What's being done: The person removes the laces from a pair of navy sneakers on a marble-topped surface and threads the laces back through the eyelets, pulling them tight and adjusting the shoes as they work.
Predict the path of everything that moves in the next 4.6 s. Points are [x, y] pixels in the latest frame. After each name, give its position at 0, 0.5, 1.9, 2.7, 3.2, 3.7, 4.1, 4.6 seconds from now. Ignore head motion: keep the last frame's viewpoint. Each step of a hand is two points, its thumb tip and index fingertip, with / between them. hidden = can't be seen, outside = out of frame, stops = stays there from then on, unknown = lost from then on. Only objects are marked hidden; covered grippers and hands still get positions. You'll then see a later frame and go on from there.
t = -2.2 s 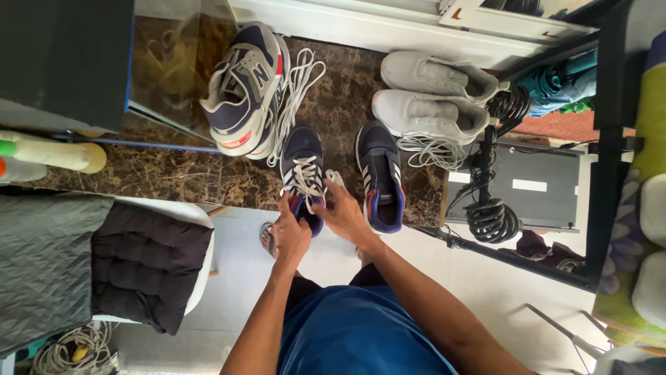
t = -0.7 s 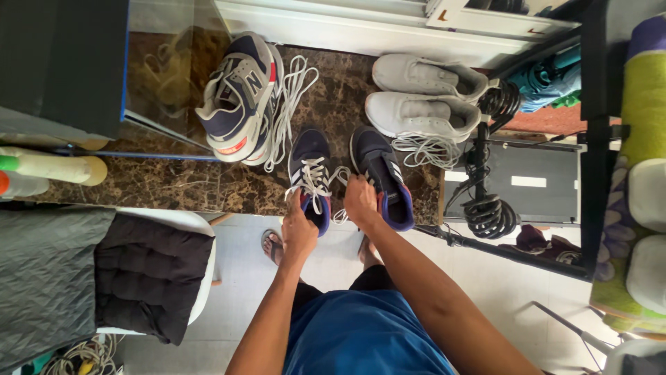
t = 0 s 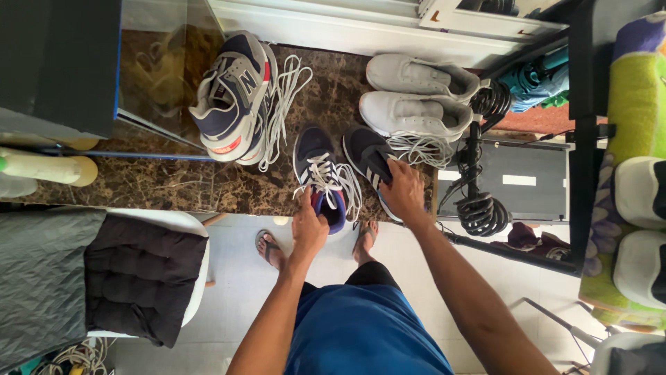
navy sneaker without laces: [377, 167] [385, 183] stops
white shoelace of navy sneaker: [323, 176] [319, 178] [331, 183] [320, 192] [319, 186] [349, 181] [335, 179] [331, 178]
left hand: [319, 216]/[305, 184] [325, 216]/[301, 194] [327, 210]/[308, 193] [300, 182]/[303, 179] [299, 199]/[284, 182] [329, 194]/[325, 180] [325, 183]/[318, 179] [331, 192]/[327, 183]
right hand: [382, 184]/[389, 160] [341, 192]/[342, 178] [372, 140]/[380, 124] [343, 202]/[342, 186] [328, 176]/[334, 168] [381, 163]/[402, 148] [345, 193]/[347, 186] [340, 194]/[344, 188]

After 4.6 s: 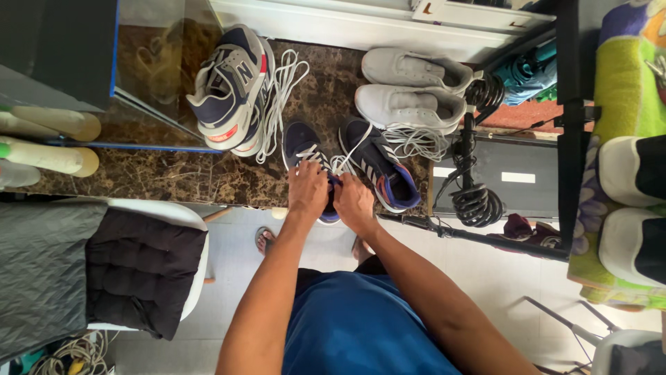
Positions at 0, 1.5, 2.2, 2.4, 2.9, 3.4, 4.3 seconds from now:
navy sneaker with white laces: [309, 165] [319, 167] [318, 165] [321, 165] [321, 165] stops
left hand: [328, 184]/[324, 175] [259, 194]/[251, 192] [312, 185]/[307, 183] [314, 186]/[308, 182] [312, 186]/[307, 182] [313, 186]/[309, 183] [317, 184]/[313, 184]
right hand: [337, 185]/[340, 180] [342, 183]/[347, 178] [349, 156]/[353, 157] [341, 165]/[343, 151] [373, 144]/[375, 148] [326, 178]/[327, 170] [329, 188]/[329, 181]

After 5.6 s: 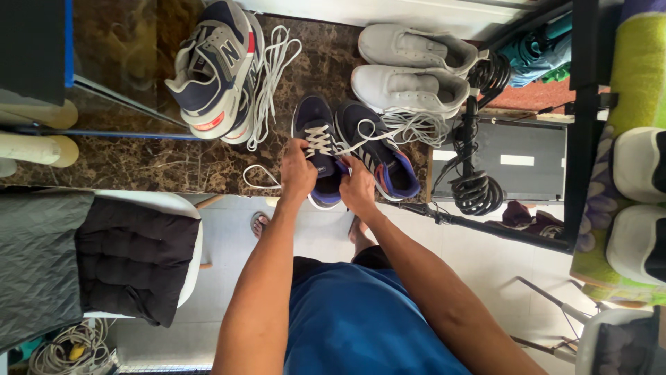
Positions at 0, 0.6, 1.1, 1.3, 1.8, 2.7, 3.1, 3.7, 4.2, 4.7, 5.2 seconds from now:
white shoelace of navy sneaker: [321, 143] [322, 142] [317, 143] [319, 142] [311, 145] [309, 146] [308, 146] [311, 142] [312, 140] [304, 149] [313, 142]
left hand: [306, 159]/[304, 141] [311, 151]/[313, 145] [312, 156]/[304, 143] [315, 156]/[313, 149] [292, 155]/[295, 153] [299, 154]/[296, 163] [273, 147]/[277, 158] [304, 158]/[302, 158] [308, 158]/[304, 155] [261, 160]/[261, 155] [304, 157]/[300, 148]

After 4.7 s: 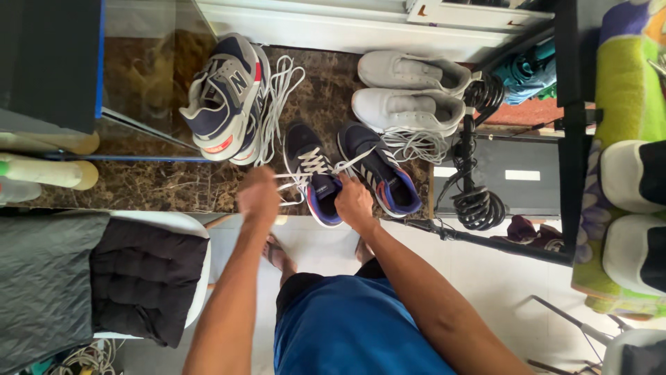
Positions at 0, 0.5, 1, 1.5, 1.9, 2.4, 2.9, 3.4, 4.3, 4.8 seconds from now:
white shoelace of navy sneaker: [309, 169] [317, 162] [311, 166] [311, 165] [312, 161] [311, 163] [322, 158] stops
left hand: [268, 181]/[268, 175] [309, 177]/[305, 168] [273, 187]/[267, 177] [302, 187]/[291, 171] [320, 184]/[317, 171] [265, 173]/[266, 169] [318, 185]/[303, 173] [314, 183]/[306, 185] stops
right hand: [344, 190]/[338, 175] [343, 191]/[341, 175] [345, 189]/[340, 176] [339, 191]/[337, 171] [344, 185]/[332, 167] [346, 187]/[339, 167] [345, 187]/[340, 166] [326, 187]/[324, 170] [317, 179]/[315, 168] [323, 173]/[323, 162]

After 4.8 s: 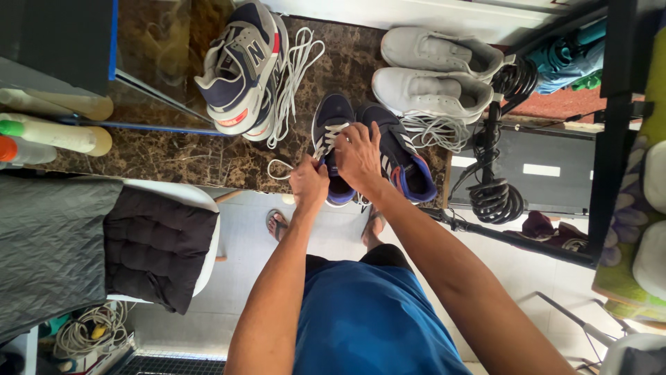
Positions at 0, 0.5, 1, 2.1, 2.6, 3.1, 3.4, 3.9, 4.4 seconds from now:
right hand: [337, 153]/[338, 143] [353, 136]/[356, 130] [331, 158]/[333, 146] [357, 152]/[353, 146] [348, 149]/[346, 141] [351, 146]/[351, 141] [346, 149]/[344, 144] [350, 148]/[343, 133] [387, 123]/[395, 113]

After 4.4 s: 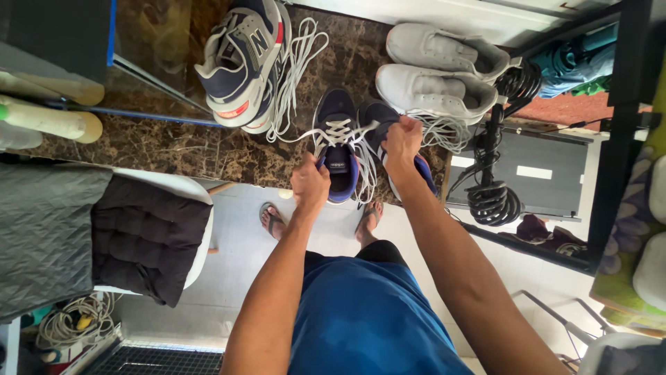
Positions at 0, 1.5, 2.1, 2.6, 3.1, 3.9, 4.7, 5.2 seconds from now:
left hand: [323, 165]/[315, 162] [323, 163]/[316, 160] [340, 150]/[343, 135] [321, 133]/[319, 130] [344, 146]/[338, 145] [336, 148]/[336, 145] [315, 153]/[301, 133] [334, 148]/[334, 147]
right hand: [389, 120]/[397, 110] [373, 124]/[373, 127] [349, 170]/[356, 150] [359, 164]/[357, 150] [356, 164]/[353, 151] [356, 164]/[355, 152] [357, 161]/[355, 148] [356, 164]/[354, 154]

